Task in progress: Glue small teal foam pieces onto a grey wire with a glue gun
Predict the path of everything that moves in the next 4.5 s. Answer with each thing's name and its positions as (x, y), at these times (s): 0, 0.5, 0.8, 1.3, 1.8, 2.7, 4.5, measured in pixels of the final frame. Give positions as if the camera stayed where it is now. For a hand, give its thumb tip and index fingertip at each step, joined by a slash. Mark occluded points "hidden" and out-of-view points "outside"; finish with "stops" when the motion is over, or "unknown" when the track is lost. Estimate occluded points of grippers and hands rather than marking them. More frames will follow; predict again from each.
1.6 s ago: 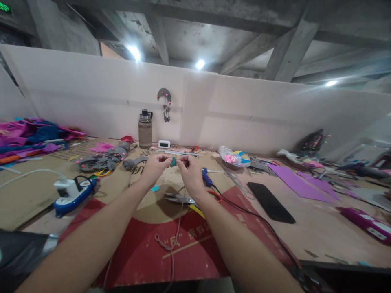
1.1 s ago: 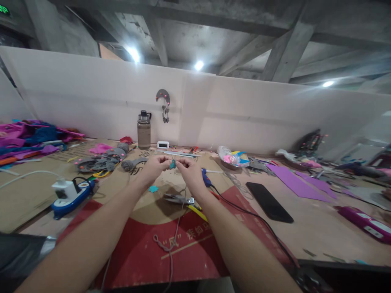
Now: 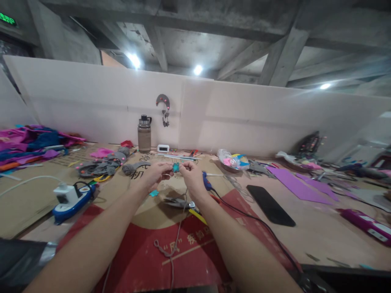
left hand: (175, 167)/(176, 167) (170, 162)/(172, 164) (172, 164)/(172, 163) (171, 159)/(174, 164) (172, 162)/(173, 165) (170, 162)/(168, 165) (169, 163)/(167, 166)
right hand: (179, 166)/(180, 167) (183, 165)/(183, 167) (182, 165)/(184, 168) (183, 165)/(183, 167) (179, 164)/(179, 166) (180, 163)/(179, 168) (208, 217)/(198, 207)

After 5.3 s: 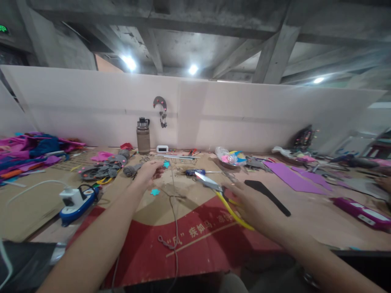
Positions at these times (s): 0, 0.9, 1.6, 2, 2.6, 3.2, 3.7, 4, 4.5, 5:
teal foam star: (166, 164) (166, 165) (167, 166) (167, 169) (166, 173) (166, 173) (166, 164) (167, 163) stops
scissors with yellow and red handles: (218, 189) (186, 180) stops
left hand: (165, 163)/(163, 164) (165, 163)/(163, 166) (166, 165)/(163, 167) (167, 166)/(164, 169) (167, 170)/(164, 173) (167, 171)/(165, 173) (165, 162)/(163, 164) (167, 162)/(164, 165) stops
right hand: (233, 202)/(222, 187) (194, 192)/(189, 178) (195, 190)/(190, 177) (197, 191)/(190, 178) (201, 191)/(190, 178) (198, 193)/(190, 179) (196, 191)/(192, 179) (193, 192)/(189, 181) stops

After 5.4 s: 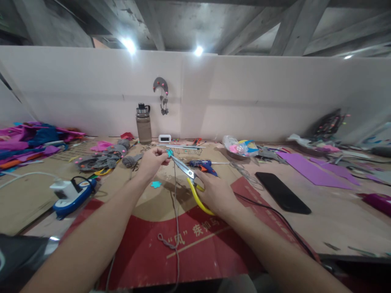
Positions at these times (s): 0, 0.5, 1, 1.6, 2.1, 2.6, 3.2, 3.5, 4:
teal foam star: (170, 152) (167, 151) (168, 148) (175, 153) (175, 152) (142, 137) (120, 137) (150, 139) (177, 153)
grey wire: (177, 219) (177, 219) (173, 217) (173, 218) (173, 218) (181, 214) (222, 189) (202, 216) (191, 218)
scissors with yellow and red handles: (191, 174) (190, 177) (192, 181) (190, 184) stops
left hand: (170, 154)/(166, 154) (165, 152)/(162, 153) (165, 151)/(162, 150) (172, 154)/(171, 153) (172, 152)/(170, 153) (143, 140)/(143, 136) (123, 136)/(123, 139) (148, 139)/(148, 140) (174, 154)/(173, 154)
right hand: (197, 186)/(194, 174) (195, 185)/(191, 174) (198, 189)/(198, 184) (177, 158)/(184, 155) (178, 159)/(178, 161) (181, 161)/(178, 160) (241, 130)/(239, 129) (186, 164)/(186, 159) (182, 158)/(181, 156)

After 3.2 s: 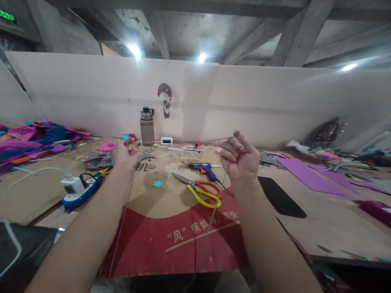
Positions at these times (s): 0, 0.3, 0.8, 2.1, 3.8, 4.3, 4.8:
teal foam star: (126, 138) (154, 140) (179, 155) (164, 148) (167, 151) stops
grey wire: (220, 189) (200, 214) (190, 216) stops
blue glue gun: (205, 168) (205, 168) (205, 168) (202, 167) (186, 150) stops
left hand: (129, 137)/(128, 139) (152, 141)/(152, 141) (176, 156)/(175, 155) (165, 148)/(163, 148) (167, 152)/(165, 155) stops
right hand: (238, 135)/(236, 134) (187, 165)/(187, 161) (183, 159)/(182, 158) (203, 155)/(203, 159) (186, 161)/(186, 157) stops

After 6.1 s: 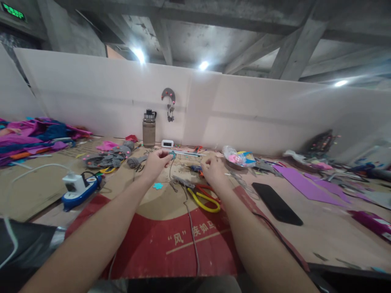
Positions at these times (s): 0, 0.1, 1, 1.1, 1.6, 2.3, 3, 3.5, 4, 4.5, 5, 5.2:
teal foam star: (173, 155) (176, 156) (182, 161) (183, 161) (186, 164) (188, 167) (189, 167) (189, 167) (189, 167) (184, 165) (187, 164) (188, 165)
grey wire: (190, 217) (191, 217) (192, 224) (192, 224) (192, 225) (193, 227) stops
blue glue gun: (198, 169) (214, 174) (214, 174) (214, 174) (214, 174) hidden hidden hidden hidden hidden hidden hidden
left hand: (174, 155)/(172, 157) (176, 156)/(175, 158) (183, 162)/(182, 162) (183, 163)/(182, 163) (187, 166)/(187, 166) (188, 169)/(190, 169) (190, 169)/(189, 170) (191, 167)/(191, 170) (190, 169)/(190, 171) (186, 164)/(184, 166) (190, 166)/(190, 166) (190, 168)/(191, 166)
right hand: (201, 163)/(204, 163) (192, 161)/(194, 161) (189, 160)/(188, 164) (191, 159)/(188, 165) (190, 159)/(188, 168) (191, 157)/(193, 173) (191, 157)/(194, 173) (190, 157)/(191, 172) (192, 157)/(192, 172) (190, 164)/(189, 160) (193, 160)/(192, 164) (192, 159)/(192, 165)

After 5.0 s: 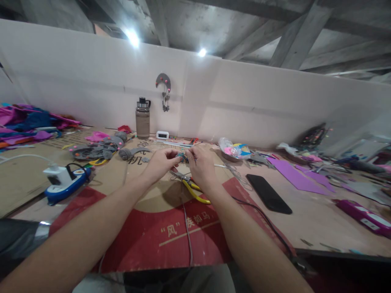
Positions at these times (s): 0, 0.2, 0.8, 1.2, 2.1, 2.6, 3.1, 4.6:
left hand: (184, 158)/(184, 158) (184, 160)/(185, 158) (184, 157)/(184, 159) (185, 158)/(186, 158) (182, 154)/(182, 156) (184, 155)/(183, 157) (179, 152)/(178, 155) (184, 155)/(184, 154)

